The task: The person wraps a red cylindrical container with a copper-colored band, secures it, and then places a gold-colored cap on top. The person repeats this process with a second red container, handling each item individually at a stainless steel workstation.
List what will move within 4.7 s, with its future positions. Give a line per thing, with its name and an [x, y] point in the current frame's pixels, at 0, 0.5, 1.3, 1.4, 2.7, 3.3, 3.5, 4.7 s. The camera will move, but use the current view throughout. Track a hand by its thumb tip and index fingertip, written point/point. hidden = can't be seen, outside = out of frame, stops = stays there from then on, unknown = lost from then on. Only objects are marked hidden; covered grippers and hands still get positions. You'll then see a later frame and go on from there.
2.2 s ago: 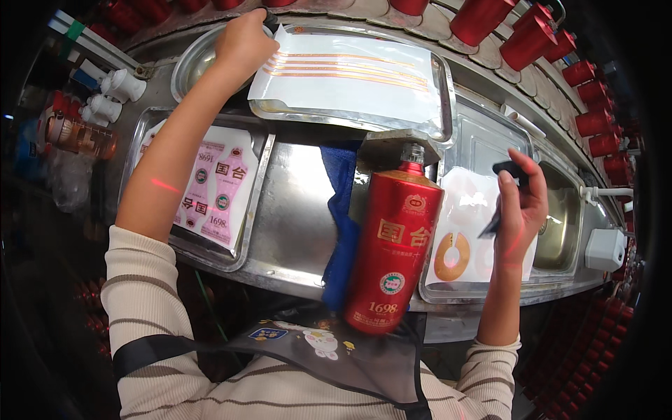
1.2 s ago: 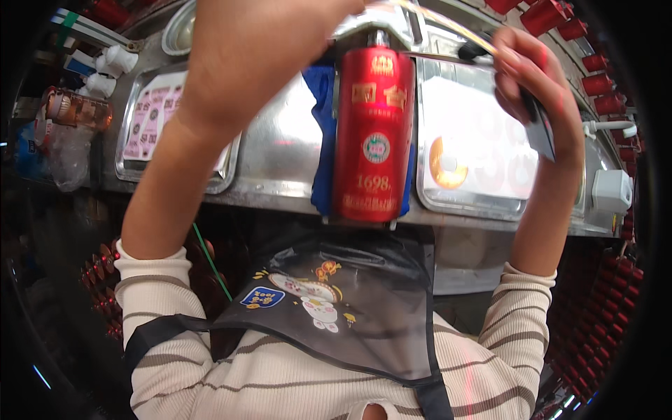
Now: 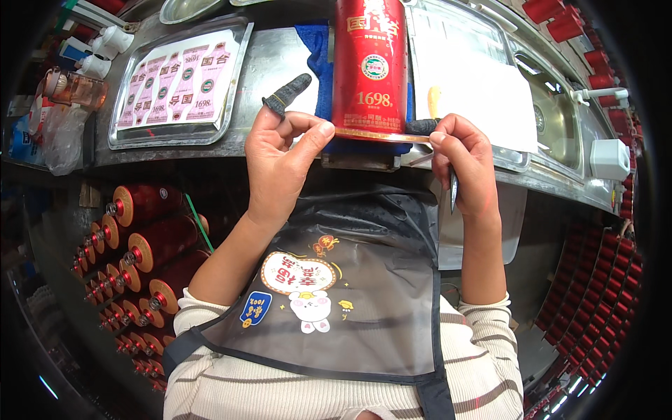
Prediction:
thin copper-gold band: [378, 135] [379, 140] [381, 141] [376, 141] [382, 144] [388, 148] [390, 149] [392, 144]
dark blue scraper card: [454, 191] [448, 193] [445, 195] [444, 194] [425, 190] [436, 199] stops
left hand: [328, 127]/[310, 92] [332, 130]/[319, 107] [360, 132]/[332, 75] [365, 134]/[337, 76] [367, 134]/[342, 79] [380, 148]/[351, 95] [378, 147]/[354, 95] [358, 128]/[355, 91]
right hand: [431, 136]/[437, 146] [431, 137]/[436, 148] [432, 127]/[440, 120] [395, 134]/[416, 117] [404, 132]/[415, 113] [412, 140]/[422, 114] [410, 142]/[425, 114] [414, 135]/[428, 112]

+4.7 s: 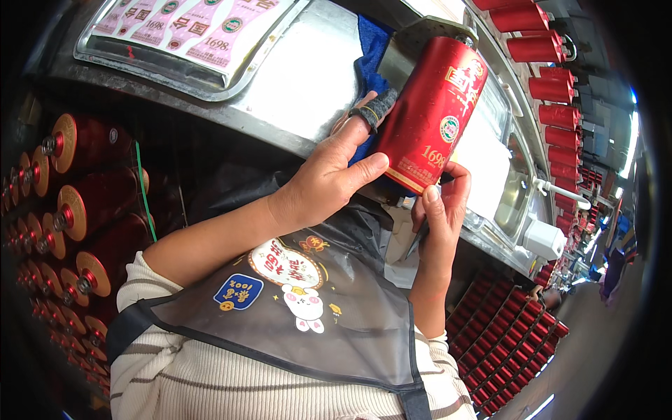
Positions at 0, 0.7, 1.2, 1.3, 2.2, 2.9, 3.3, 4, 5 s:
red bottle with gold lettering: [432, 113] [432, 114] [435, 112] [435, 115] [426, 105] [411, 109] [422, 114] [422, 110] [427, 110]
thin copper-gold band: [404, 181] [399, 177] [407, 176] [405, 175] [389, 168] [390, 172] [402, 179] [394, 177] [392, 175]
dark blue scraper card: [417, 239] [420, 239] [423, 236] [421, 239] [414, 239] [433, 248] [431, 242] [433, 246] [428, 245]
left hand: [390, 158]/[391, 115] [363, 168]/[370, 132] [369, 194]/[348, 187] [368, 194]/[346, 188] [373, 195]/[397, 181] [340, 190]/[353, 164] [351, 180]/[388, 170] [366, 187]/[391, 137] [379, 189]/[394, 183]
right hand: [429, 183]/[439, 163] [432, 184]/[440, 163] [430, 183]/[438, 167] [433, 182]/[439, 164] [419, 182]/[428, 158] [426, 196]/[428, 199] [425, 190]/[424, 195] stops

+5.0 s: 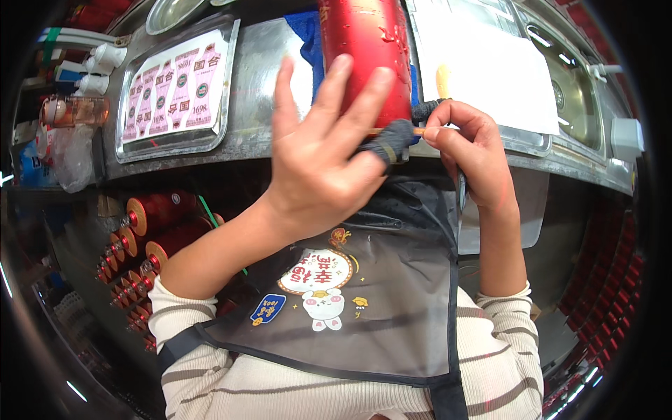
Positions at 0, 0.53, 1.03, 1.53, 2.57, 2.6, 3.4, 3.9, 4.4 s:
dark blue scraper card: [462, 192] [463, 198] [461, 189] [456, 196] [445, 194] [442, 196] [426, 192] [397, 161] [401, 160]
left hand: [372, 151]/[376, 139] [345, 165]/[329, 131] [376, 157]/[367, 146] [347, 161]/[333, 126] [361, 155]/[343, 110] [356, 160]/[339, 118] [383, 148]/[380, 126] [345, 158]/[330, 127] [344, 168]/[337, 135]
right hand: [430, 131]/[430, 136] [428, 132]/[429, 137] [427, 128]/[430, 133] [423, 129]/[426, 136] [422, 125]/[423, 130] [416, 125]/[422, 127] [410, 127]/[418, 106] [351, 140]/[403, 87] [366, 134]/[403, 89]

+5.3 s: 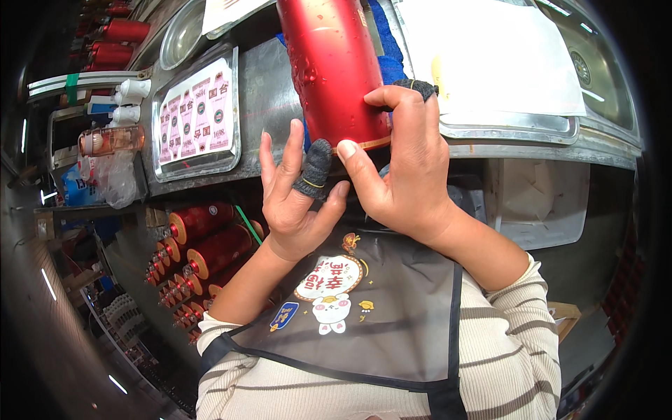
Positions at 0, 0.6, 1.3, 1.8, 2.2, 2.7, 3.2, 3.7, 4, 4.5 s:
red bottle with gold lettering: [334, 65] [328, 56] [332, 55] [347, 59] [336, 52] [344, 52] [325, 58] [361, 47] [390, 46] [184, 325]
thin copper-gold band: [370, 144] [334, 142] [375, 136] [367, 143] [341, 127] [352, 129] [336, 123] [374, 127] [408, 118] hidden
dark blue scraper card: [384, 171] [387, 201] hidden hidden hidden hidden hidden hidden hidden hidden
left hand: [338, 182]/[330, 151] [351, 168]/[339, 150] [378, 131]/[357, 97] [358, 151]/[313, 95] [317, 125]/[307, 86] [302, 152]/[295, 103] [264, 58]/[268, 34] outside outside [159, 318]/[153, 319]
right hand: [350, 145]/[372, 97] [390, 129]/[386, 91] [399, 179]/[392, 153] [402, 182]/[402, 156] [375, 183]/[370, 159] [363, 177]/[363, 159] [392, 145]/[406, 117] [378, 127]/[394, 34] [389, 135]/[406, 34] [300, 205]/[219, 164]

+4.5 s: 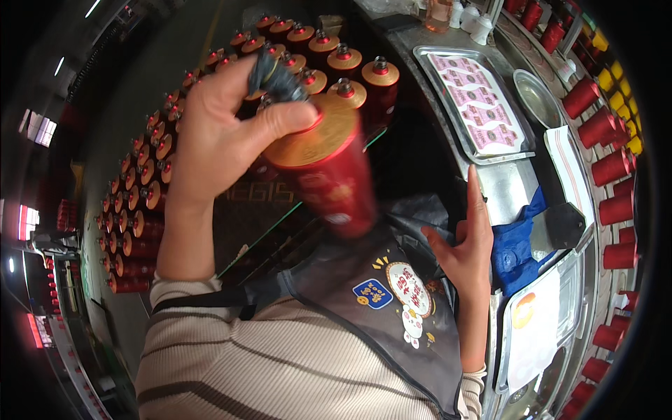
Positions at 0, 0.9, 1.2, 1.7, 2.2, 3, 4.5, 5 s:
red bottle with gold lettering: [326, 163] [246, 171] hidden hidden hidden hidden hidden hidden
plain red bottle: hidden hidden hidden [628, 200] [612, 190] [549, 188] [513, 175] [527, 177]
gold ring-shaped cap decal: [524, 312] [524, 312] [524, 312] [524, 312] [524, 312] [524, 312] [551, 277] [565, 288]
dark blue scraper card: hidden hidden [513, 303] [593, 248] [609, 207] [543, 306] [548, 314] [551, 322]
left hand: [315, 114]/[300, 99] [267, 155]/[257, 147] [492, 164]/[494, 145] [582, 162]/[585, 138] [552, 156]/[556, 130] [523, 216]/[541, 164] [479, 217]/[492, 142] [496, 222]/[517, 150]
right hand: [435, 233]/[471, 168] [475, 260]/[506, 222] [540, 276]/[532, 258] [609, 215]/[623, 224] [618, 179]/[625, 201] [550, 262]/[565, 253] [551, 284]/[552, 287] [567, 292]/[565, 293]

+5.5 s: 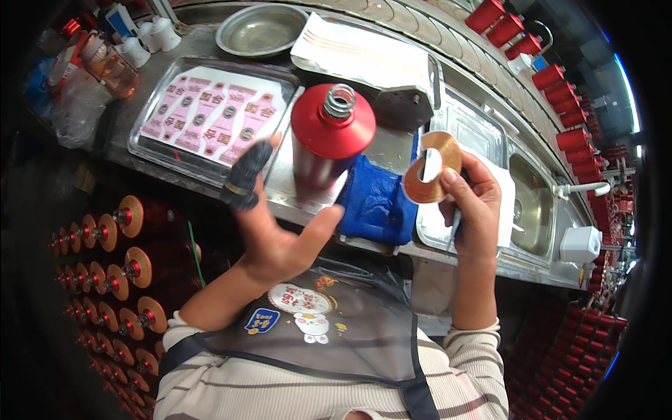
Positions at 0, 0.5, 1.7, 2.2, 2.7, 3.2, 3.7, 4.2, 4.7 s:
plain red bottle: [328, 142] [328, 142] [332, 138] [336, 138] [339, 137] [340, 135] [340, 139] [340, 138] [340, 133]
gold ring-shaped cap decal: [432, 168] [382, 174] [345, 130] [344, 132] [344, 132] [345, 132] [348, 131] [351, 128] [346, 124]
dark blue scraper card: [456, 231] [417, 233] hidden hidden hidden hidden hidden hidden hidden
left hand: [343, 205]/[290, 142] [339, 187]/[310, 147] [345, 162]/[322, 106] [340, 152]/[322, 105] [336, 165]/[314, 106] [339, 164]/[318, 105] [344, 180]/[325, 120] [336, 180]/[321, 138] [371, 188]/[360, 163]
right hand: [445, 173]/[442, 153] [412, 177]/[428, 129] [385, 149]/[396, 87] [383, 144]/[394, 89] [376, 148]/[383, 90] [370, 152]/[383, 88] [372, 149]/[388, 90] [368, 143]/[388, 84] [378, 134]/[376, 78]

